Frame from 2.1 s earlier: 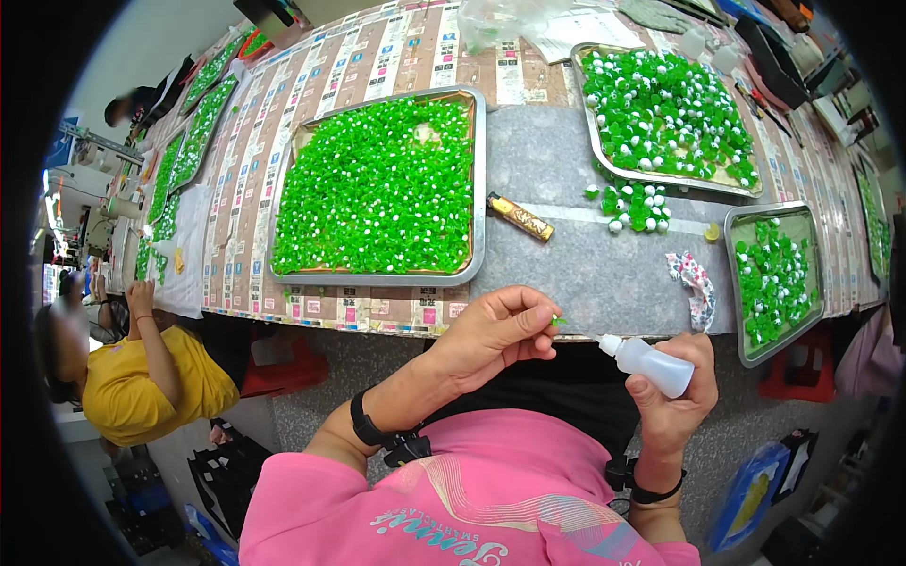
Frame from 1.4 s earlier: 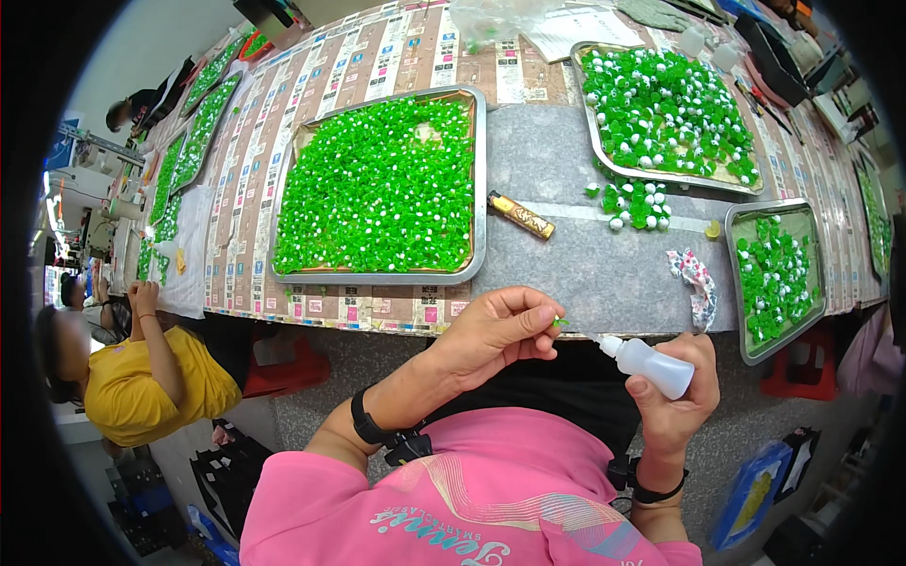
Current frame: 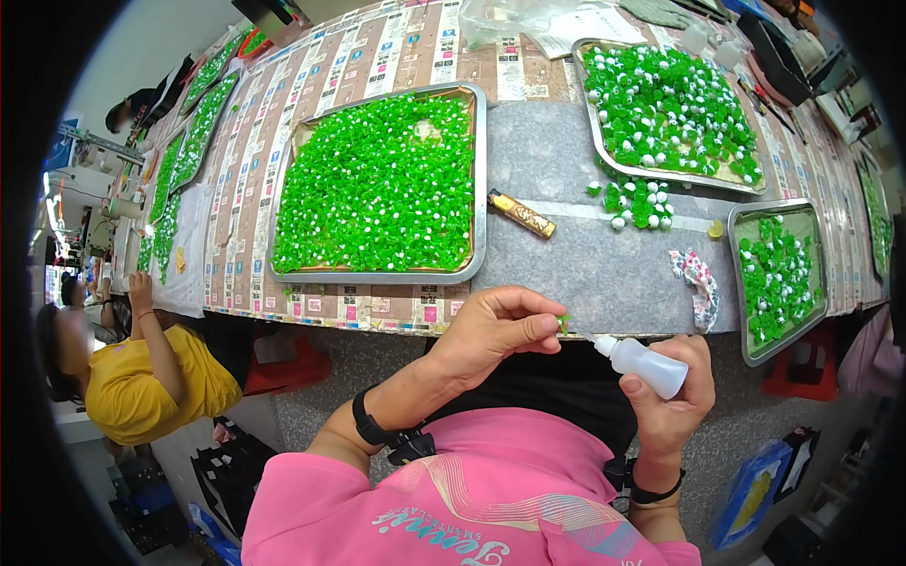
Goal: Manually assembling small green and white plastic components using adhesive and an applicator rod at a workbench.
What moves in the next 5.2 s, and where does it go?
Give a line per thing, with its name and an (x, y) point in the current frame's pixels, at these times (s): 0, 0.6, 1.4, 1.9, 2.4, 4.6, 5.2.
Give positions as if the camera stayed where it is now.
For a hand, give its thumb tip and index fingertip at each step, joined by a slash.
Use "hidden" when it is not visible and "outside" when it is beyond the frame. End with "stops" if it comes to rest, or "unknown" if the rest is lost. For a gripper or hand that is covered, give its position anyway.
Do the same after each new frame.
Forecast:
white plastic glue bottle: (647, 366) (598, 279) (583, 266) stops
small green plastic piece: (562, 324) (554, 321) (546, 326) (573, 346) (576, 349) (653, 322) hidden
green and white plastic bud: (619, 222) (619, 222) (631, 262) (582, 353) (579, 357) (660, 321) hidden
left hand: (549, 321)/(557, 313) (541, 319)/(550, 310) (534, 320)/(543, 314) (558, 342)/(568, 335) (565, 350)/(570, 346) (563, 322)/(568, 330) (412, 240)/(414, 225)
right hand: (615, 379)/(654, 350) (589, 293)/(606, 264) (625, 275)/(638, 258) (585, 368)/(590, 345) (581, 370)/(591, 359) (660, 333)/(669, 317) (783, 298)/(793, 285)

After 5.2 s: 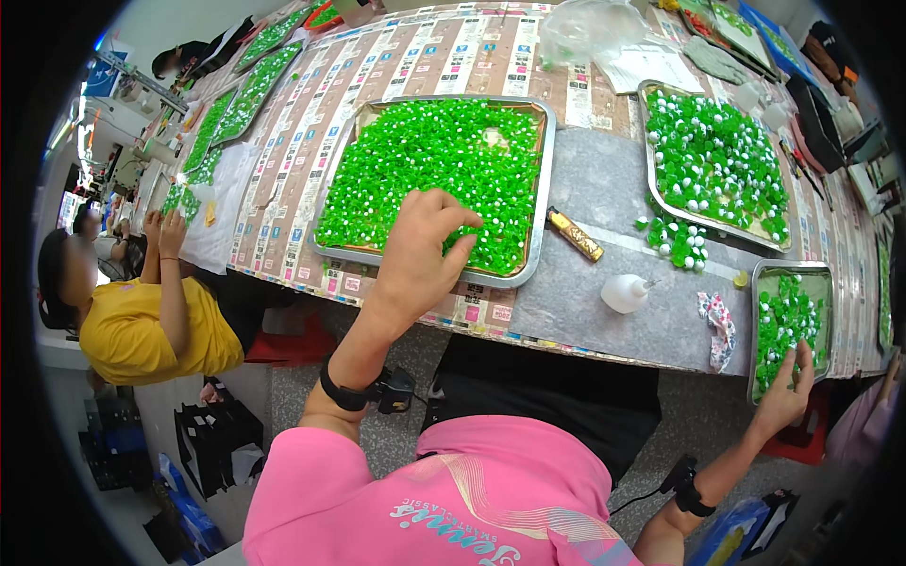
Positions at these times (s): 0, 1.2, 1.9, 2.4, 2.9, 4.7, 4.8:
white plastic glue bottle: (623, 293) (636, 304) (640, 345) (639, 371) (669, 377) (677, 380) (676, 380)
left hand: (467, 239)/(472, 224) (480, 231)/(486, 227) (603, 325)/(602, 332) (596, 345)/(592, 340) (590, 340)/(592, 329) (589, 331)/(594, 333) (589, 331)/(594, 333)
right hand: (791, 353)/(801, 342) (616, 312)/(638, 283) (606, 346)/(633, 318) (607, 366)/(623, 349) (632, 393)/(674, 347) (640, 390)/(678, 367) (640, 389)/(678, 367)

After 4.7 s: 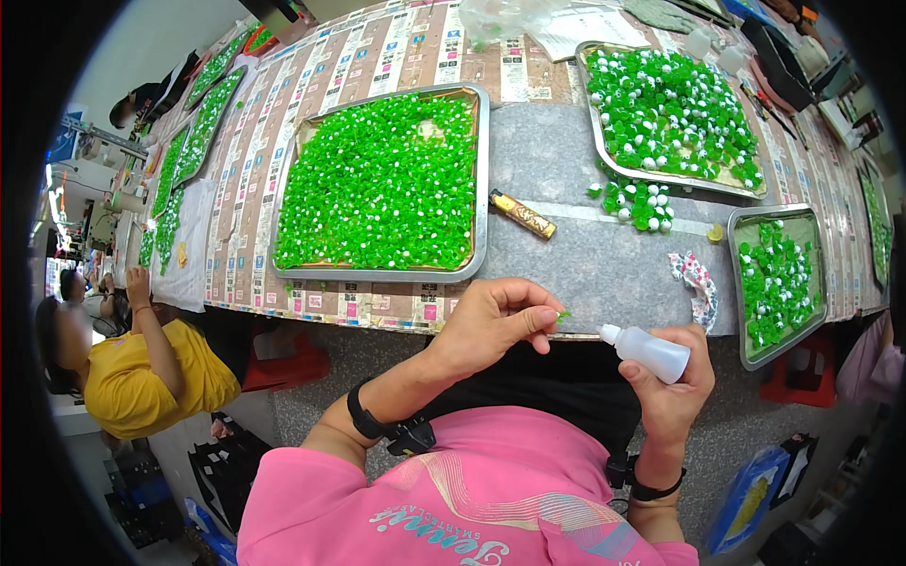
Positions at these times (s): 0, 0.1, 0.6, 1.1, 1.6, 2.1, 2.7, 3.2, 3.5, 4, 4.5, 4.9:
white plastic glue bottle: (651, 354) (651, 354) (643, 359) (652, 340) (584, 263) stops
small green plastic piece: (562, 316) (563, 316) (557, 319) (556, 316) (550, 314) (554, 314) (568, 331) (574, 337) (578, 339) (585, 347) (585, 354) (578, 360)
green and white plastic bud: hidden hidden hidden hidden hidden (622, 214) (581, 336) (579, 342) (578, 346) (588, 350) stops
left hand: (552, 313)/(559, 313) (552, 313)/(559, 313) (551, 319)/(559, 313) (550, 318)/(556, 311) (544, 315)/(552, 305) (545, 314)/(551, 306) (559, 330)/(568, 320) (563, 336)/(570, 331) (564, 339)/(571, 338) (575, 348)/(576, 343) (576, 344)/(581, 339) (571, 347)/(587, 331)
right hand: (615, 368)/(654, 338) (614, 368)/(654, 338) (608, 373)/(646, 344) (614, 343)/(648, 324) (592, 284)/(599, 242) (627, 226)/(630, 211) (585, 350)/(588, 329) (581, 357)/(589, 343) (577, 360)/(588, 349) (588, 361)/(602, 352) (595, 361)/(606, 347) (592, 364)/(597, 339)

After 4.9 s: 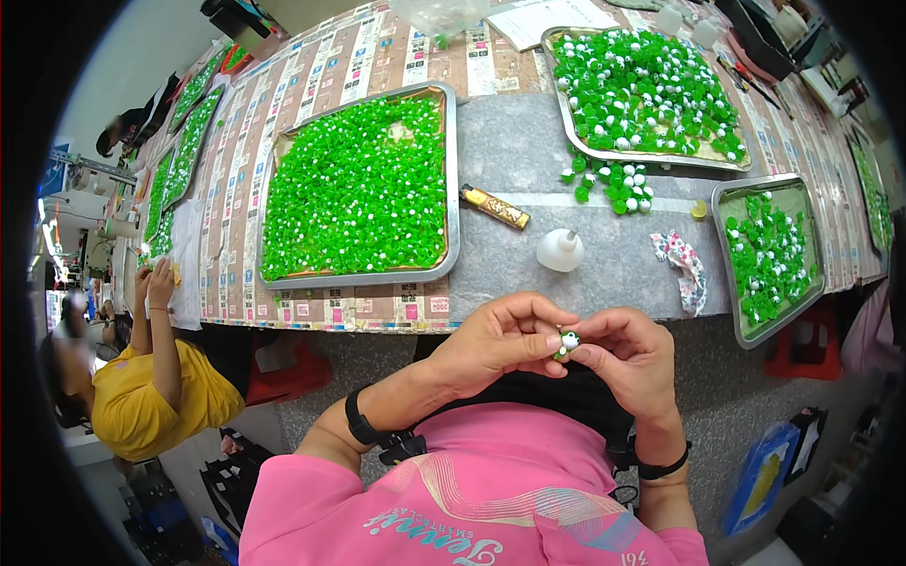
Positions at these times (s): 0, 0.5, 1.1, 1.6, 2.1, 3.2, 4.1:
white plastic glue bottle: (559, 250) (559, 250) (559, 250) (559, 250) (559, 250) (583, 288) (646, 348)
small green plastic piece: (562, 350) (562, 353) (560, 350) (580, 336) hidden hidden hidden
green and white plastic bud: (569, 340) (571, 342) (570, 342) (591, 331) hidden hidden hidden
small green plastic piece: hidden hidden hidden hidden hidden (502, 280) (542, 295)
left hand: (553, 337)/(569, 320) (554, 337)/(568, 326) (554, 335)/(574, 322) (552, 324)/(572, 324) (378, 222)/(380, 206) (490, 280)/(500, 267) (534, 301)/(544, 288)
right hand: (576, 353)/(580, 328) (577, 352)/(576, 330) (579, 354)/(579, 329) (604, 339)/(606, 315) (777, 271)/(785, 261) (572, 305)/(585, 252) (617, 362)/(651, 332)

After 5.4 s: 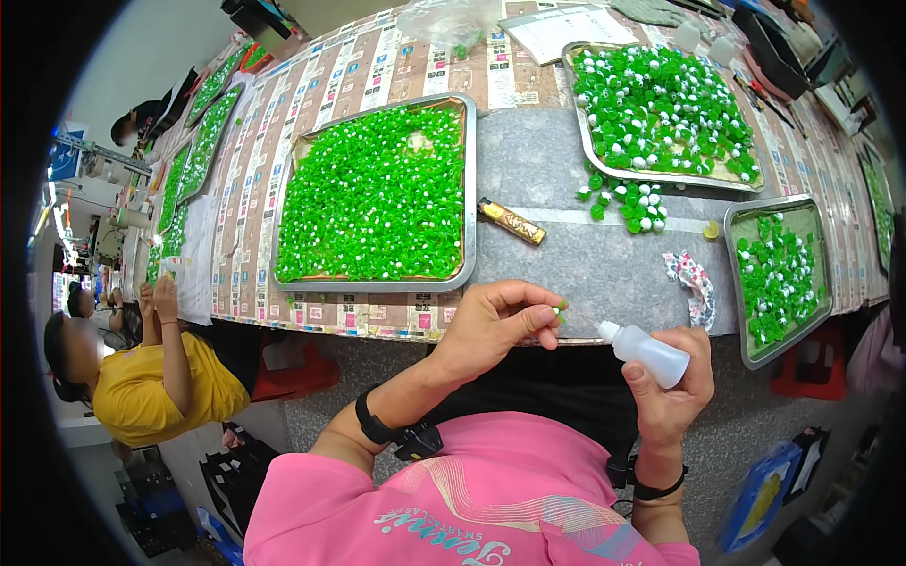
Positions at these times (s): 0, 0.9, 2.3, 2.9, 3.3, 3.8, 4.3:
white plastic glue bottle: (650, 355) (644, 357) (571, 274) stops
small green plastic piece: (559, 308) (560, 309) (529, 351) (545, 344) (562, 348) (569, 349) (579, 351)
green and white plastic bud: hidden hidden (599, 213) (591, 341) (576, 348) (576, 352) (580, 358)
left hand: (548, 310)/(560, 304) (547, 305)/(558, 306) (520, 337)/(525, 354) (536, 336)/(552, 334) (552, 343)/(564, 338) (559, 348)/(567, 344) (569, 355)/(576, 351)
right hand: (620, 365)/(656, 340) (616, 366)/(652, 342) (611, 231)/(604, 209) (596, 351)/(594, 327) (581, 364)/(585, 338) (578, 367)/(585, 349) (586, 371)/(590, 359)

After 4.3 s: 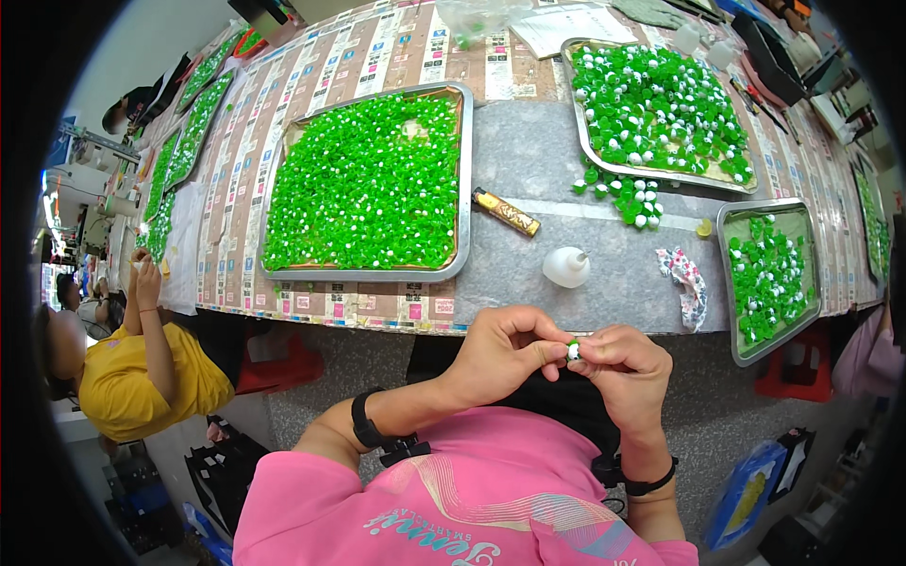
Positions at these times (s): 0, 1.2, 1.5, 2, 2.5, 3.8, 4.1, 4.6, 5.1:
small green plastic piece: (572, 344) (582, 354) (585, 350) (583, 349) (584, 347) (589, 353) (590, 355) (581, 368) (573, 367)
green and white plastic bud: (573, 351) (586, 355) (591, 350) (590, 348) (596, 350) (594, 356) (593, 359) (589, 360) (574, 356)
left hand: (562, 348)/(569, 344) (569, 357)/(574, 352) (572, 356)/(578, 343) (571, 354)/(576, 344) (568, 347)/(575, 339) (576, 356)/(581, 349) (579, 356)/(582, 350) (578, 356)/(583, 347) (566, 363)/(581, 345)
right hand: (578, 365)/(583, 352) (589, 369)/(602, 359) (592, 366)/(607, 354) (595, 359)/(608, 342) (598, 363)/(612, 349) (594, 368)/(608, 361) (594, 369)/(608, 359) (593, 365)/(600, 351) (586, 360)/(590, 336)

